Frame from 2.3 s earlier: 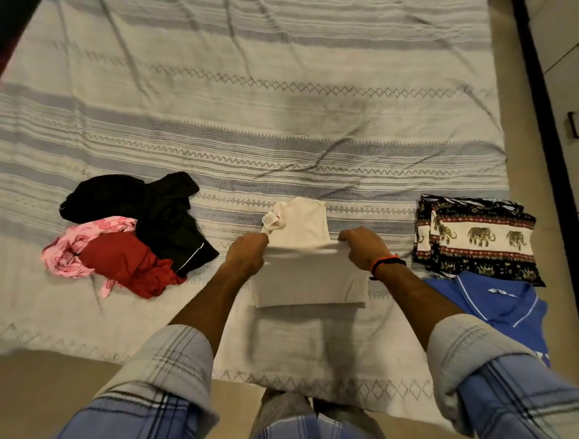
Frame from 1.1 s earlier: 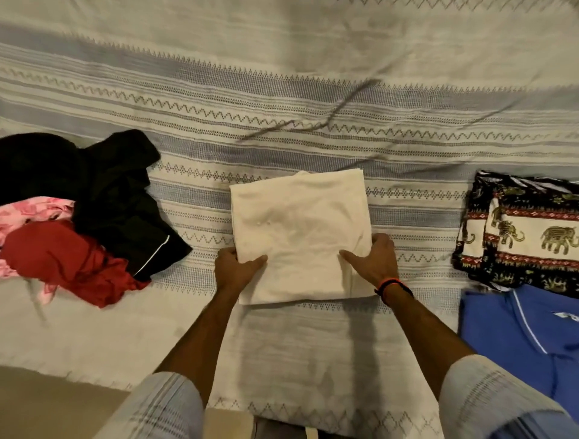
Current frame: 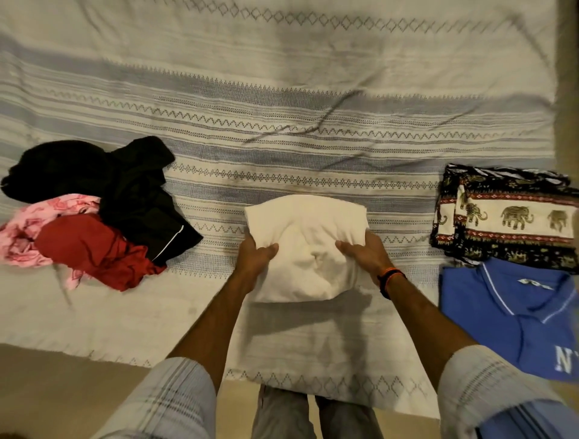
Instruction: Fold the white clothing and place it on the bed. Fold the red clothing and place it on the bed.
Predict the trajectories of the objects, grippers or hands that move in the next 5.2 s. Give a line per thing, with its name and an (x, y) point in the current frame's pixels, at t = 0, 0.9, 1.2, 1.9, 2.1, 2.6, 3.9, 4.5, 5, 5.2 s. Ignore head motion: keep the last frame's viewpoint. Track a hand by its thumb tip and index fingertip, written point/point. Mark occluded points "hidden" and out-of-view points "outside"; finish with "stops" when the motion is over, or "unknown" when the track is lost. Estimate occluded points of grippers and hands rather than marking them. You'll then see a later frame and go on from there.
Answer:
white garment: (306, 249) (462, 324) (517, 334) (512, 316) (515, 317) (515, 317) (515, 317) (515, 317) hidden hidden
left hand: (277, 247)/(264, 234) (450, 338)/(429, 312) (517, 344)/(489, 317) (495, 329)/(461, 292) (512, 341)/(505, 293) (497, 341)/(494, 294) outside (99, 404)/(81, 382) (52, 308)/(47, 299) (53, 285)/(52, 279)
right hand: (334, 243)/(341, 236) (532, 336)/(529, 317) outside outside (548, 348)/(564, 306) (522, 344)/(540, 302) outside/(372, 428) (158, 354)/(155, 320) (90, 279)/(99, 266) (67, 265)/(81, 255)

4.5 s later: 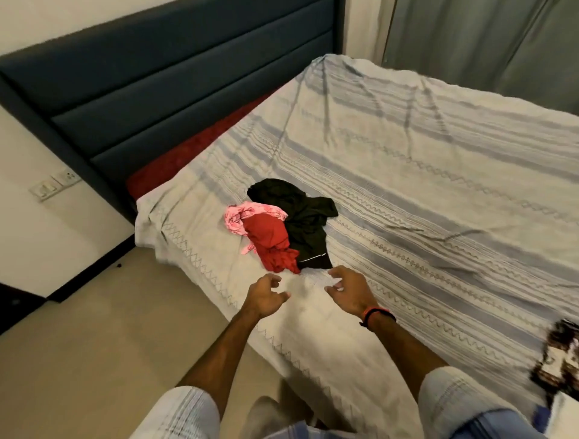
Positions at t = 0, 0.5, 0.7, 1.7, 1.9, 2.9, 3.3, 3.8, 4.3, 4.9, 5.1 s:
red t-shirt: (271, 242) (271, 242) (270, 241) (270, 228) (274, 217) (306, 187) (366, 197) (448, 209) (539, 163) (556, 140) (539, 146)
left hand: (290, 292)/(279, 281) (263, 247)/(257, 244) (260, 240)/(256, 238) (259, 217)/(257, 215) (259, 200)/(258, 200) (300, 117)/(299, 111) (354, 167)/(345, 166) (527, 80)/(519, 96) outside outside outside
right hand: (326, 288)/(330, 272) (288, 244)/(292, 241) (272, 234)/(277, 234) (269, 200)/(268, 198) (276, 184)/(276, 186) (312, 136)/(318, 139) (397, 95)/(392, 107) (526, 115)/(546, 101) outside outside outside

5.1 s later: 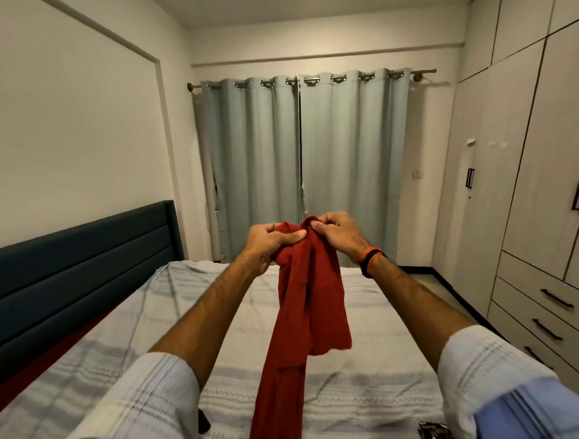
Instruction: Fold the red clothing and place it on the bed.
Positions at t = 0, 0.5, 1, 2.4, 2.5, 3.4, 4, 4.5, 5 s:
red t-shirt: (303, 317) (316, 325) (314, 315) (306, 353) (306, 354) (298, 358) (307, 370) (306, 366) (305, 366)
left hand: (305, 236)/(295, 233) (287, 279)/(273, 274) (271, 290)/(267, 303) (256, 260)/(250, 265) (258, 264)/(250, 271) (255, 272)/(246, 288) (295, 281)/(297, 292) (295, 301)/(297, 283) (293, 288)/(282, 269)
right hand: (310, 222)/(313, 234) (304, 217)/(310, 234) (330, 213)/(331, 229) (343, 280)/(367, 279) (344, 276)/(369, 277) (340, 275)/(348, 278) (299, 278)/(301, 285) (297, 291)/(294, 283) (295, 281)/(286, 280)

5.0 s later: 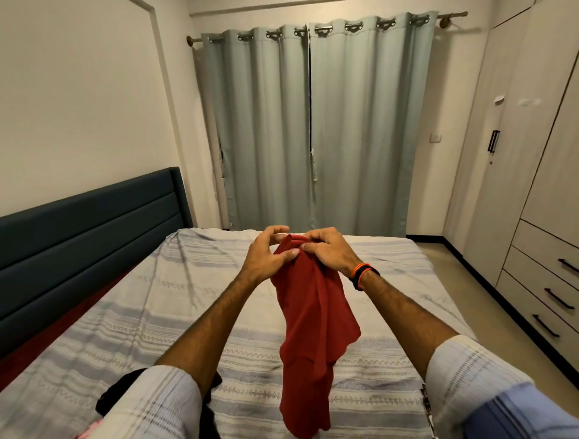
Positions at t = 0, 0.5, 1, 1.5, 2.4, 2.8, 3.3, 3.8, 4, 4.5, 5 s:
red t-shirt: (312, 330) (297, 337) (270, 339) (279, 339) (266, 325) (275, 331) (268, 332) (263, 326) (266, 332) (277, 339) (291, 329)
left hand: (300, 253)/(289, 234) (299, 246)/(299, 246) (296, 247)/(296, 246) (287, 238)/(283, 237) (271, 230)/(270, 228) (255, 231)/(256, 230) (258, 232)/(257, 231) (252, 236)/(251, 237) (251, 242)/(249, 242) (255, 247)/(248, 250) (270, 245)/(263, 245)
right hand: (303, 246)/(293, 245) (308, 260)/(308, 252) (311, 286)/(303, 284) (288, 298)/(302, 304) (291, 292)/(295, 293) (312, 269)/(316, 265) (303, 295)/(306, 292) (309, 281)/(312, 277) (313, 274)/(311, 266) (323, 260)/(323, 265) (338, 259)/(342, 269)

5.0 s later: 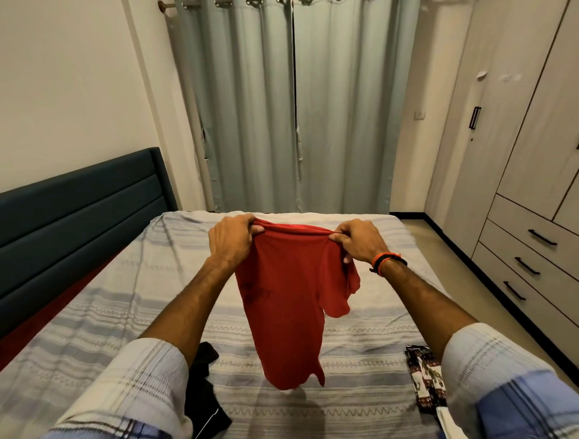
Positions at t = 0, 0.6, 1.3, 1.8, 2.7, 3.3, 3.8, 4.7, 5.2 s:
red t-shirt: (288, 300) (290, 315) (284, 239) (287, 305) (283, 404) (282, 401) (286, 405) (287, 408) (288, 410)
left hand: (264, 221)/(257, 222) (266, 221)/(261, 227) (263, 178)/(259, 181) (259, 320)/(256, 320) outside outside outside outside outside
right hand: (331, 233)/(335, 242) (336, 235)/(338, 243) (327, 182)/(325, 186) (326, 311)/(326, 313) outside outside outside outside outside

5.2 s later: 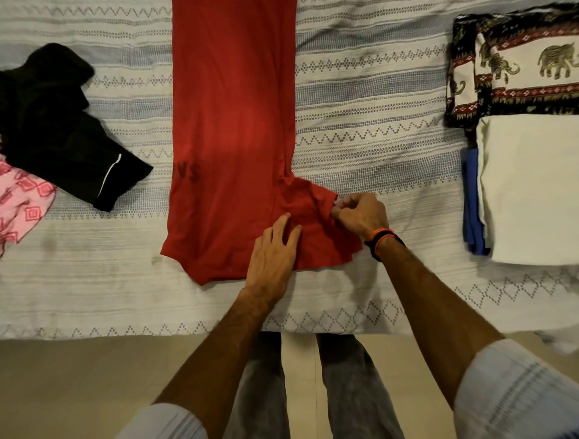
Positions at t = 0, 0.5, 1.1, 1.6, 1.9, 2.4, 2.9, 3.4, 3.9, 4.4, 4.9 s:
red t-shirt: (235, 145) (235, 147) (233, 147) (237, 153) (232, 141) (231, 142) (234, 141) (225, 148) (237, 237) (229, 204) (226, 147)
left hand: (278, 256)/(297, 218) (277, 260)/(304, 222) (326, 276)/(321, 239) (319, 254)/(316, 242) (258, 254)/(257, 248) (217, 256)/(208, 259) (194, 230)/(185, 238) (191, 263)/(189, 260) (204, 352)/(202, 338) (188, 300)/(196, 287) (215, 216)/(202, 189)
right hand: (334, 207)/(336, 210) (316, 202)/(316, 196) (328, 205)/(353, 192) (316, 203)/(324, 198) (242, 194)/(253, 195) (256, 230)/(266, 217) (249, 234)/(263, 237) (261, 261)/(278, 249) (286, 352)/(293, 343) (294, 291)/(294, 286) (249, 191)/(266, 191)

